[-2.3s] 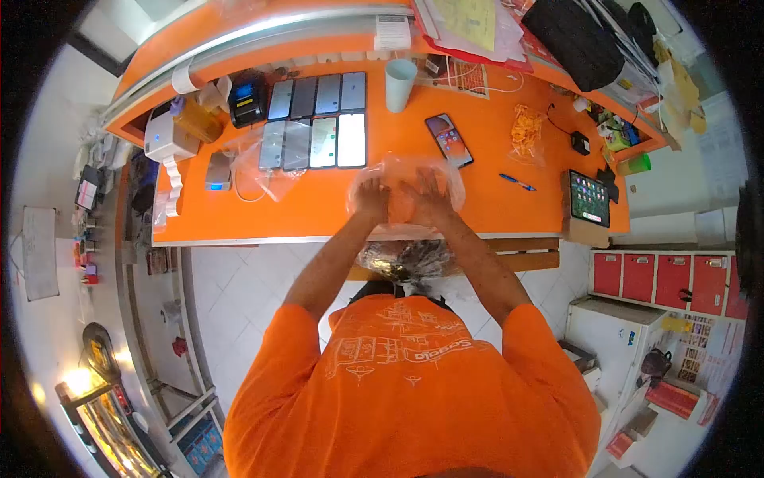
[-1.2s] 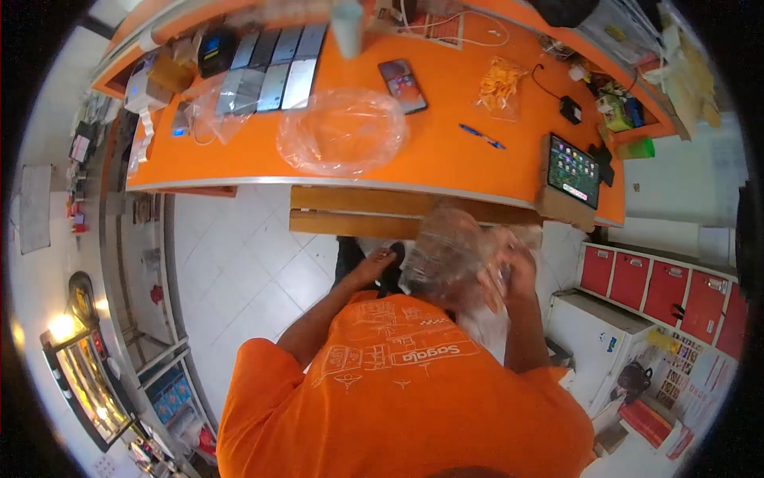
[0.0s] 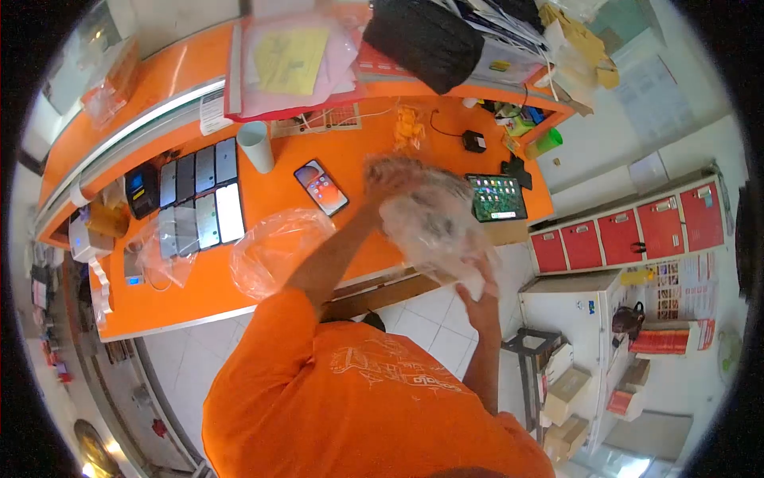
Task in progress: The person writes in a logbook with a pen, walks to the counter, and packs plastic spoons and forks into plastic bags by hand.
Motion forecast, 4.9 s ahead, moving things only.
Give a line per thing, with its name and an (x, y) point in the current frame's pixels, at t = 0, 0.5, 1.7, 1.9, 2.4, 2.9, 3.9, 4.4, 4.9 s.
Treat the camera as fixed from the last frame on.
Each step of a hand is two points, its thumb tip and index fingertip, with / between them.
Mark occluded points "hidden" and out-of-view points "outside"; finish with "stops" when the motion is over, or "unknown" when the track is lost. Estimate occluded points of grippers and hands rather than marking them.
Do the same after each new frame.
large clear bag of black cutlery: (432, 221) (423, 189) (423, 201) (422, 194) (420, 171) (423, 175) (424, 188) stops
bunch of wrapped black spoons and forks: hidden hidden (452, 255) (460, 254) (437, 235) (418, 254) (466, 328) (301, 348) (250, 339)
left hand: (402, 200)/(420, 180) (412, 213)/(393, 166) (416, 218)/(442, 221) (409, 202)/(431, 203) (396, 150)/(408, 149) (430, 178)/(427, 170) (430, 362)/(426, 297) (288, 358)/(286, 337) (262, 364)/(253, 332)
right hand: (461, 284)/(472, 260) (434, 252)/(439, 235) (439, 226)/(455, 183) (447, 233)/(470, 198) (436, 248)/(442, 219) (416, 268)/(424, 239) (467, 344)/(455, 314) (319, 360)/(311, 335) (257, 356)/(265, 314)

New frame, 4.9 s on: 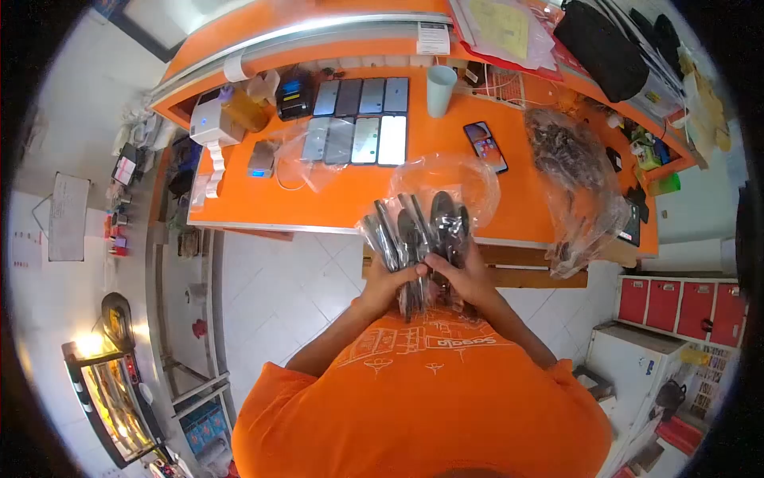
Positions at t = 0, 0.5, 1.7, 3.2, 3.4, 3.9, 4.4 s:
bunch of wrapped black spoons and forks: (418, 243) (439, 235) (403, 243) (397, 229) (396, 234) (393, 234) (402, 228)
left hand: (423, 271)/(415, 240) (442, 244)/(439, 225) (412, 253)/(413, 234) (408, 235)/(406, 220) (411, 237)/(405, 223) (414, 232)/(409, 221) (421, 224)/(413, 216)
right hand: (428, 257)/(441, 225) (462, 249)/(469, 224) (453, 231)/(448, 220) (434, 243)/(425, 220) (437, 228)/(429, 215) (446, 194)/(446, 175) (475, 163)/(472, 160)

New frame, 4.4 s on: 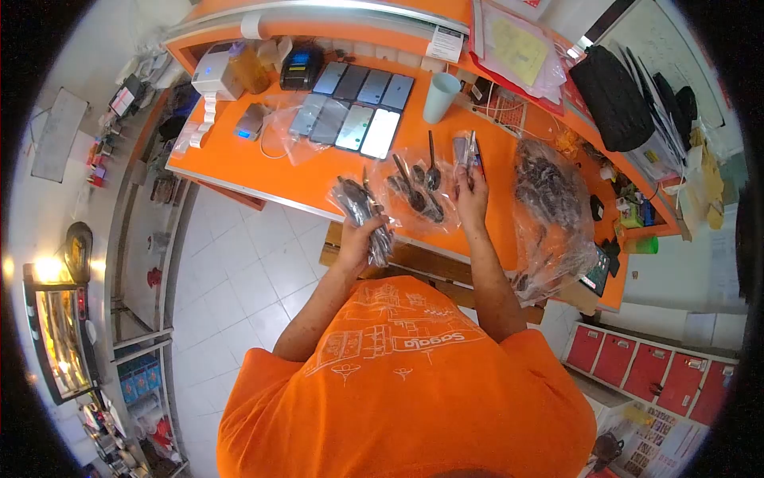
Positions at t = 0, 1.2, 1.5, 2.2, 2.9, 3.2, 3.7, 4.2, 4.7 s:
bunch of wrapped black spoons and forks: (364, 217) (371, 208) (373, 208) (362, 214) (371, 209) (348, 214) (353, 210) (363, 207) (356, 214)
left hand: (383, 218)/(378, 209) (382, 209)/(380, 198) (391, 215)/(384, 212) (368, 207)/(375, 203) (377, 208)/(373, 203) (360, 201)/(357, 205) (363, 202)/(366, 200) (363, 206)/(365, 198) (365, 206)/(363, 193)
right hand: (453, 173)/(451, 170) (395, 196)/(393, 193) (394, 201)/(396, 200) (374, 221)/(375, 188) (382, 212)/(382, 198) (395, 186)/(396, 181) (366, 234)/(362, 197) (383, 220)/(386, 210) (406, 174)/(430, 145)

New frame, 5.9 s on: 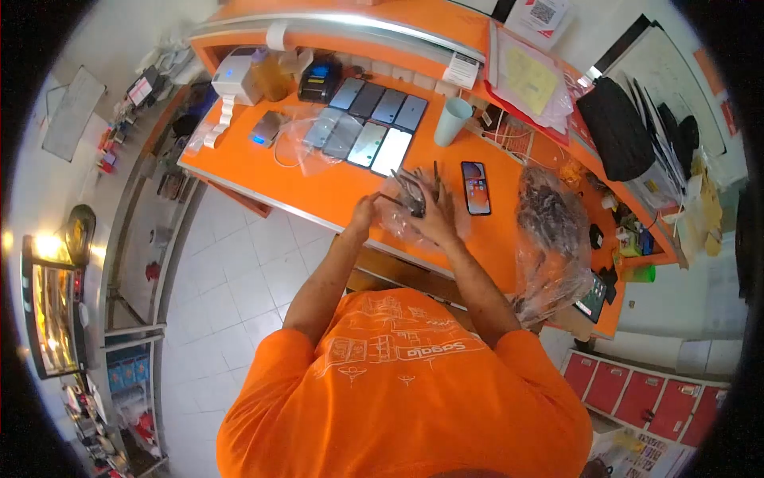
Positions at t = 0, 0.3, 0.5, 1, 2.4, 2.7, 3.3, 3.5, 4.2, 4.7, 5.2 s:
small clear plastic bag: (413, 210) (410, 210) (400, 211) (395, 212) (431, 213) (431, 213) (424, 212) (395, 205) (381, 207) (379, 210) (388, 210)
bunch of wrapped black spoons and forks: (409, 198) (412, 203) (411, 214) (403, 207) (441, 214) (441, 214) (425, 211) (396, 203) (384, 213) (382, 217) (391, 214)
left hand: (377, 193)/(381, 193) (375, 185)/(381, 183) (362, 171)/(366, 171) (372, 173)/(379, 166) (506, 271)/(517, 248) (497, 291)/(509, 266) (372, 196)/(358, 180) (364, 188)/(360, 191) (357, 186)/(355, 186) (358, 195)/(355, 189) (352, 190)/(350, 188)
right hand: (409, 212)/(422, 179) (412, 221)/(429, 192) (422, 236)/(432, 205) (401, 215)/(411, 198) (532, 290)/(532, 284) (516, 288)/(522, 291) (447, 230)/(443, 227) (415, 211)/(410, 205) (394, 211)/(396, 203) (388, 205)/(396, 202) (429, 185)/(437, 179)

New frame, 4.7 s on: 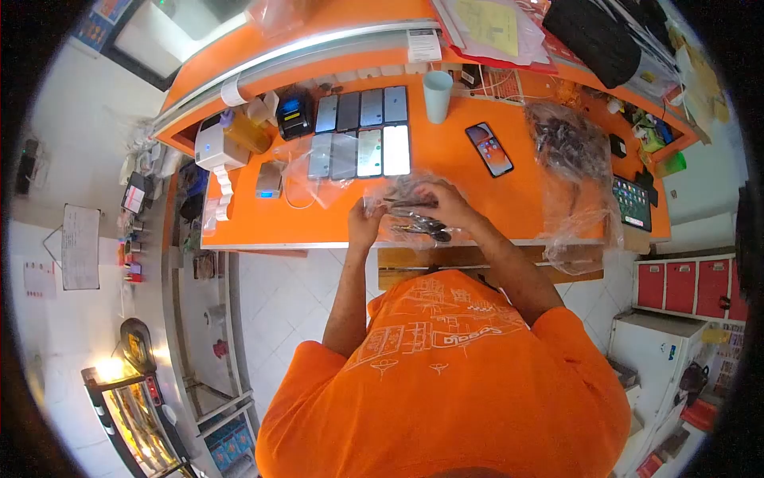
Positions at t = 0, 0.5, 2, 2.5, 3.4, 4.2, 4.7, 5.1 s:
small clear plastic bag: (408, 212) (416, 209) (400, 221) (402, 216) (443, 225) (441, 202) stops
bunch of wrapped black spoons and forks: (414, 217) (421, 211) (407, 223) (403, 214) (450, 233) (442, 202) stops
left hand: (383, 208)/(378, 203) (375, 205)/(372, 203) (379, 201)/(369, 184) (341, 200)/(352, 203) (369, 195)/(376, 186) (420, 202)/(395, 189) (407, 228)/(378, 216) (396, 218)/(375, 207)
right hand: (416, 205)/(422, 199) (446, 171)/(450, 161) (461, 215)/(463, 212) (457, 197)/(452, 197) (522, 211)/(512, 198) (565, 199)/(567, 193) (567, 161)/(571, 155) (570, 164)/(574, 160)

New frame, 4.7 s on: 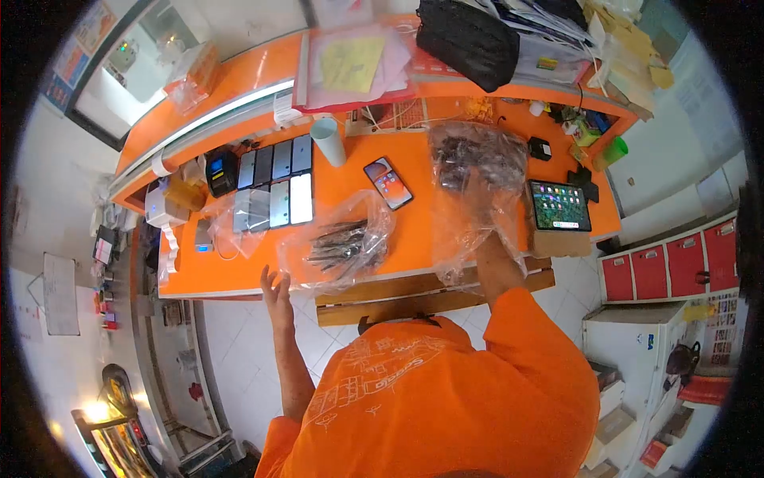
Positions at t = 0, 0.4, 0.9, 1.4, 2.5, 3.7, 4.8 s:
large clear bag of black cutlery: (477, 191) (477, 192) (468, 205) stops
bunch of wrapped black spoons: hidden hidden (461, 296) (383, 283) (382, 274) (485, 237) (315, 257)
left hand: (286, 275)/(267, 266) (275, 268)/(262, 259) (403, 311)/(412, 296) (385, 284)/(376, 267) (332, 248)/(321, 230) (340, 261)/(325, 230) (279, 252)/(285, 243)
right hand: (467, 180)/(472, 173) (471, 183)/(476, 176) (464, 286)/(471, 279) (392, 292)/(404, 270) (367, 254)/(373, 243) (471, 245)/(481, 238) (332, 298)/(327, 277)

